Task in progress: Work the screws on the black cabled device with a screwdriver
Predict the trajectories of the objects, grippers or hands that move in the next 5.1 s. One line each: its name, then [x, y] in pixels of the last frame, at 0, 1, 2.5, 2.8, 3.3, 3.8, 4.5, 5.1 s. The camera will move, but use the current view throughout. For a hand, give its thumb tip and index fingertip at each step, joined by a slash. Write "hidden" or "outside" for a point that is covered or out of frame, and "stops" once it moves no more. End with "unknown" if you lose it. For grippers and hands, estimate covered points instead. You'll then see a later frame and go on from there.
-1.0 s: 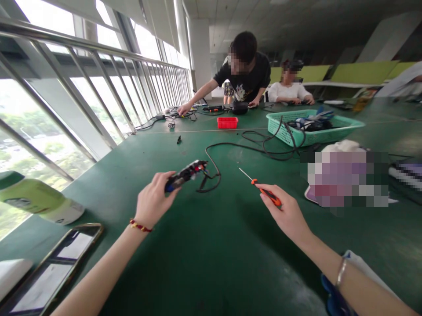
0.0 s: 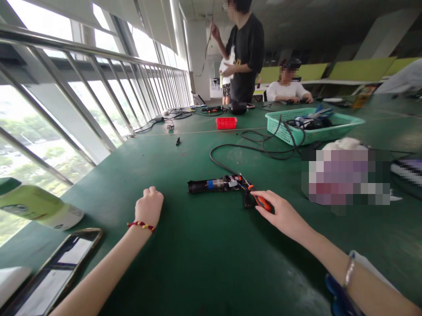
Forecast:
orange and black screwdriver: [257, 197] [259, 198] [257, 194] [257, 195] [258, 196] [259, 192] [262, 187] [263, 189]
left hand: [153, 197]/[158, 200] [217, 209]/[223, 210] [230, 180]/[232, 180] [230, 181]/[233, 181] [232, 184]/[234, 183] [224, 206]/[235, 198] [223, 200]/[228, 199] [235, 186]/[240, 184]
right hand: [258, 207]/[250, 195] [259, 206]/[252, 195] [256, 203]/[250, 192] [257, 203]/[250, 192] [257, 204]/[250, 193] [259, 198]/[252, 189] [266, 192]/[260, 188] [267, 192]/[260, 188]

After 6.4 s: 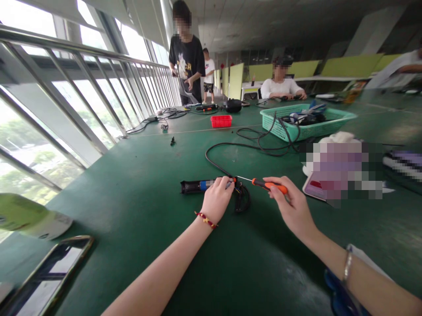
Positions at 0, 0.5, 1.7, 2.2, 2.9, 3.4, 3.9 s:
orange and black screwdriver: [265, 184] [263, 190] [261, 193] [258, 198] [262, 194] stops
left hand: [231, 188]/[233, 185] [228, 189]/[220, 173] stops
right hand: [270, 188]/[264, 182] [276, 190]/[265, 186] [268, 197]/[262, 189] [265, 199]/[257, 196] [268, 200]/[263, 194] [267, 200]/[262, 194] [269, 201]/[270, 185]

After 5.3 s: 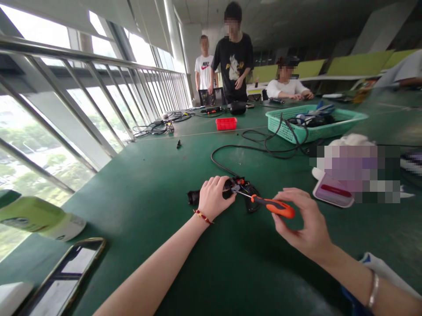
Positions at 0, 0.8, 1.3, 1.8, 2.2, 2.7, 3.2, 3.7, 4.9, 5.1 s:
right hand: [276, 212]/[278, 197] [279, 206]/[274, 190] [277, 208]/[277, 196] [278, 208]/[281, 192] [278, 208]/[282, 193] [277, 209]/[276, 198] [276, 208]/[276, 197] [279, 206]/[283, 189] [278, 209]/[284, 189] [275, 209]/[275, 195]

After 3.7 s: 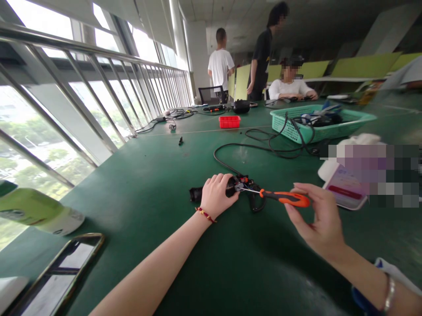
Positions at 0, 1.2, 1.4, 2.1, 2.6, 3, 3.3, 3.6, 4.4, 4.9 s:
orange and black screwdriver: [276, 196] [275, 198] [277, 205] [275, 197] [277, 203] [277, 205] [277, 202] [277, 194] [276, 199] [277, 202]
right hand: [287, 205]/[293, 188] [286, 209]/[294, 188] [283, 209]/[283, 194] [287, 207]/[290, 191] [286, 206]/[287, 195] [285, 208]/[284, 199] [285, 206]/[287, 198] [288, 206]/[295, 192] [284, 208]/[288, 193] [285, 205]/[284, 194]

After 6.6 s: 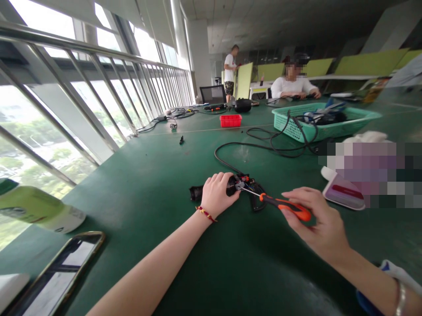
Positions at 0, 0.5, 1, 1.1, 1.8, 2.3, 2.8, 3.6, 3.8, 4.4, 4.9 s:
right hand: [284, 209]/[284, 197] [283, 208]/[281, 197] [285, 210]/[288, 194] [284, 210]/[284, 198] [286, 207]/[288, 191] [283, 208]/[283, 198] [286, 206]/[287, 192] [287, 206]/[289, 189] [285, 206]/[284, 195] [287, 206]/[289, 192] [285, 206]/[284, 197]

